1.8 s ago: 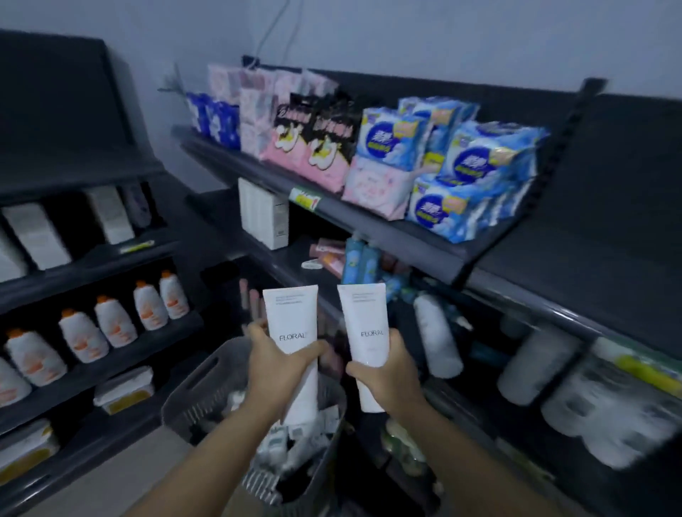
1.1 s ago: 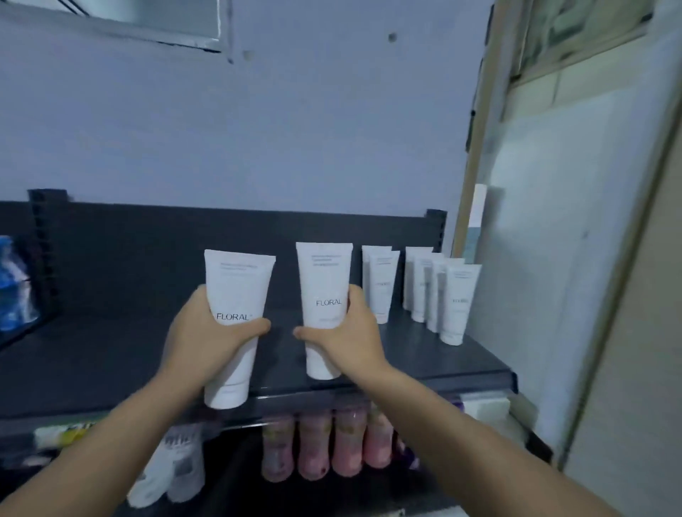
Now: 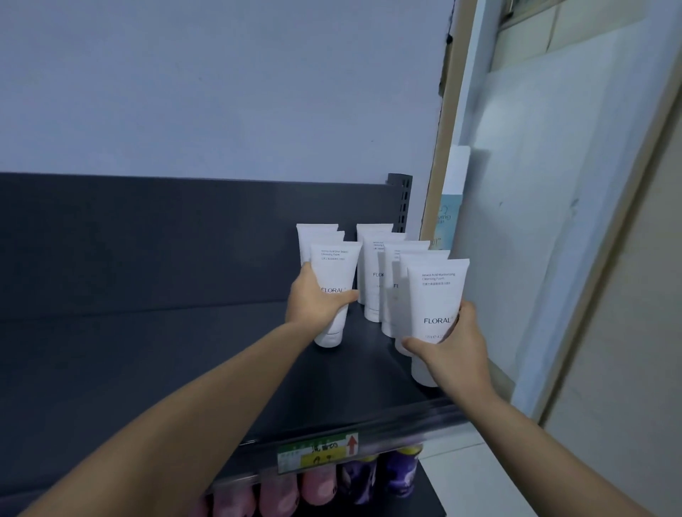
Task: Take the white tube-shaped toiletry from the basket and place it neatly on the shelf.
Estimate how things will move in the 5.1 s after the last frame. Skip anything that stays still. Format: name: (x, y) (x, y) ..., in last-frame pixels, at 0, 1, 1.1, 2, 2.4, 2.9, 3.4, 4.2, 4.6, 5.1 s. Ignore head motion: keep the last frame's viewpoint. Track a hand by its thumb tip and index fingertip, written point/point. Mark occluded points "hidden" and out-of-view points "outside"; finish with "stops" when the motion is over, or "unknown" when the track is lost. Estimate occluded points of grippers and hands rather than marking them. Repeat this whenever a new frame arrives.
left hand: (357, 294)/(327, 273) (342, 312)/(306, 290) (337, 316)/(298, 291) unknown
right hand: (403, 340)/(440, 307) (396, 346)/(457, 296) (398, 340)/(476, 290) unknown

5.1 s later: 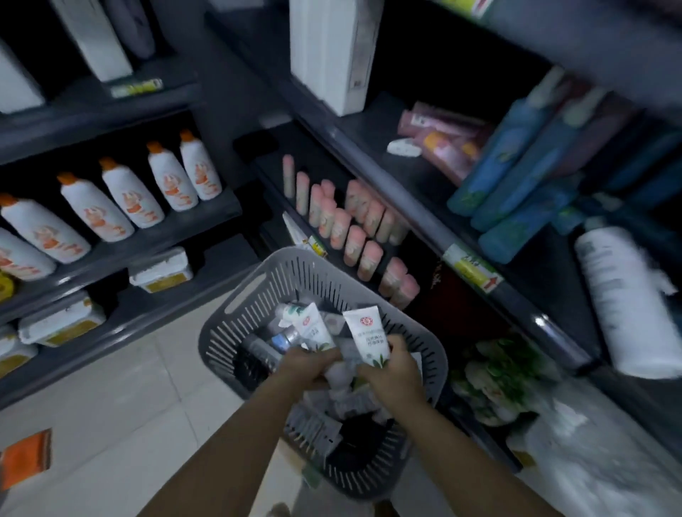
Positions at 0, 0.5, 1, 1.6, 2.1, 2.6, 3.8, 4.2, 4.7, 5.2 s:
white tube with green leaf print: (317, 336) outside hidden hidden hidden hidden hidden hidden hidden hidden
white tube with green leaf print: (370, 341) outside hidden hidden hidden hidden hidden hidden hidden hidden
white tube with green leaf print: hidden hidden hidden hidden hidden hidden hidden hidden (377, 408) (360, 366)
left hand: (342, 356)/(329, 356) (681, 147)/(612, 23) unknown
right hand: (356, 364)/(376, 349) outside unknown

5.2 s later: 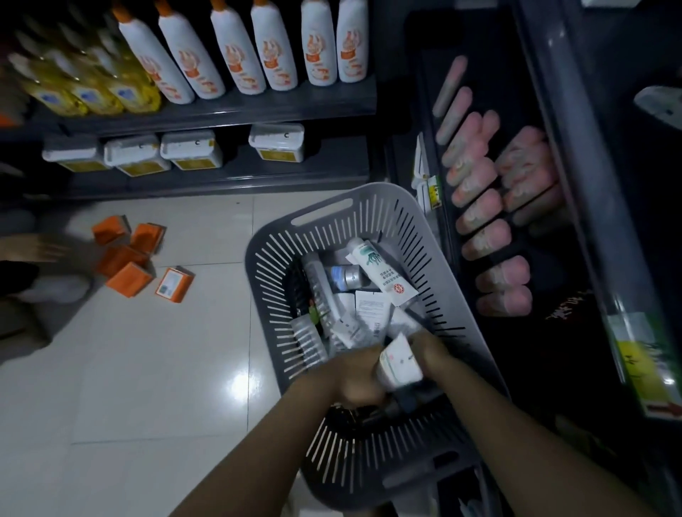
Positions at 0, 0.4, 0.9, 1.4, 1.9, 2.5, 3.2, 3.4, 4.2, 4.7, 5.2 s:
white tube with green leaf print: (396, 365) (344, 348) (328, 305) hidden hidden hidden hidden hidden hidden hidden hidden
white tube with green leaf print: (405, 325) (406, 332) (409, 397) hidden hidden hidden hidden hidden hidden hidden hidden
left hand: (389, 397)/(399, 355) (354, 313)/(367, 331) (355, 330)/(331, 304) unknown
right hand: (399, 350)/(397, 352) (348, 355)/(362, 356) (385, 403)/(386, 379) unknown

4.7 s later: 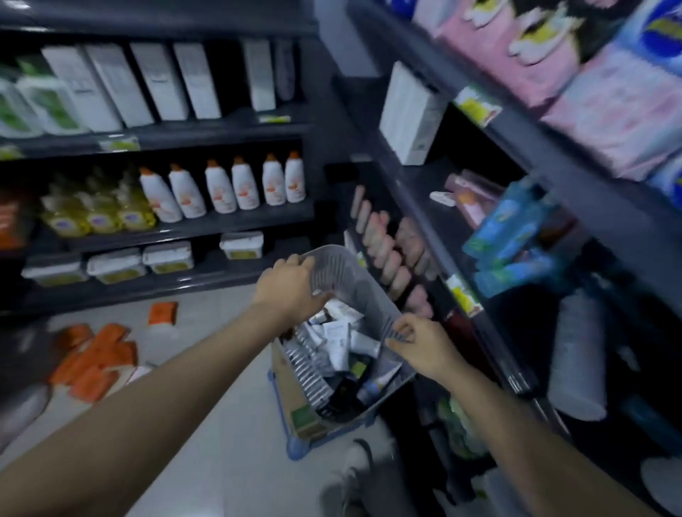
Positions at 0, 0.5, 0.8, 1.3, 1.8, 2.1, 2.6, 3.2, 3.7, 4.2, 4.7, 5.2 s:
white tube with green leaf print: hidden hidden hidden (320, 325) (326, 293) (305, 271) (394, 263) hidden hidden hidden hidden hidden
white tube with aloe print: (343, 311) (343, 311) (343, 311) (329, 304) (341, 313) (352, 322) (462, 344) hidden hidden hidden hidden hidden
left hand: (334, 289)/(313, 261) (300, 311)/(301, 297) (300, 319)/(300, 317) (292, 341)/(294, 338) (320, 322)/(312, 323) (314, 284)/(313, 294) (413, 246)/(421, 273) unknown
right hand: (388, 344)/(397, 337) (350, 315)/(349, 310) (331, 338)/(341, 338) (332, 312)/(335, 297) (342, 328)/(351, 314) (360, 340)/(365, 320) (487, 367)/(504, 318) unknown

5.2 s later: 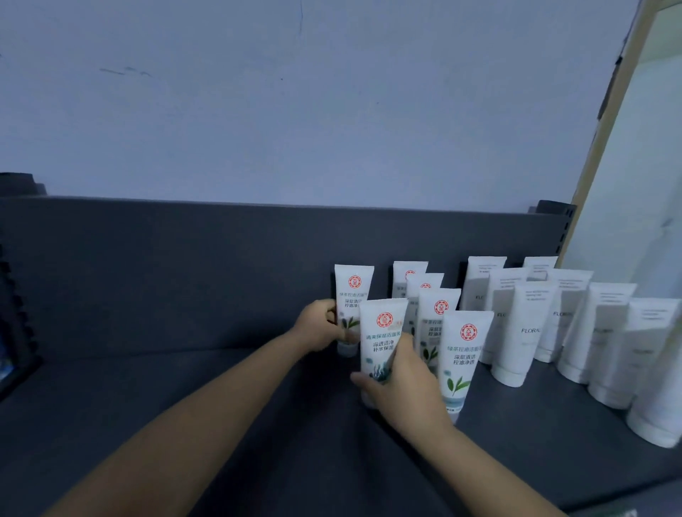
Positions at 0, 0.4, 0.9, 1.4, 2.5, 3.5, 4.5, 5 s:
white tube with green leaf print: (352, 304) (348, 277) stops
white tube with aloe print: (379, 350) (356, 321) (360, 306) stops
left hand: (350, 344)/(347, 322) (331, 343)/(325, 323) (246, 386)/(196, 362) unknown
right hand: (353, 372)/(381, 340) (332, 348)/(357, 331) (290, 397)/(350, 311) unknown

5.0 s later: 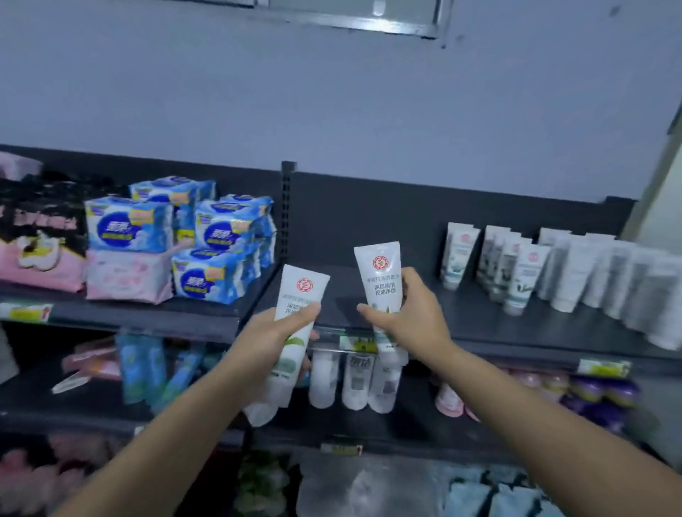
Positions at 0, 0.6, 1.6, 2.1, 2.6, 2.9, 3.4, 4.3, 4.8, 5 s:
white tube with green leaf print: (383, 293) (486, 270) (472, 259) (471, 237) (471, 237) hidden hidden hidden hidden hidden
white tube with green leaf print: (294, 333) (454, 271) (479, 269) (477, 265) (481, 268) hidden hidden hidden hidden hidden
left hand: (321, 309)/(318, 322) (452, 273)/(449, 262) (469, 299)/(468, 275) (473, 294)/(460, 276) (414, 287)/(394, 263) (222, 362)/(191, 339) outside outside outside outside
right hand: (359, 307)/(385, 287) (467, 275)/(485, 264) (458, 284)/(471, 279) (476, 294)/(488, 290) (426, 301)/(435, 301) (268, 380)/(276, 372) outside outside outside outside

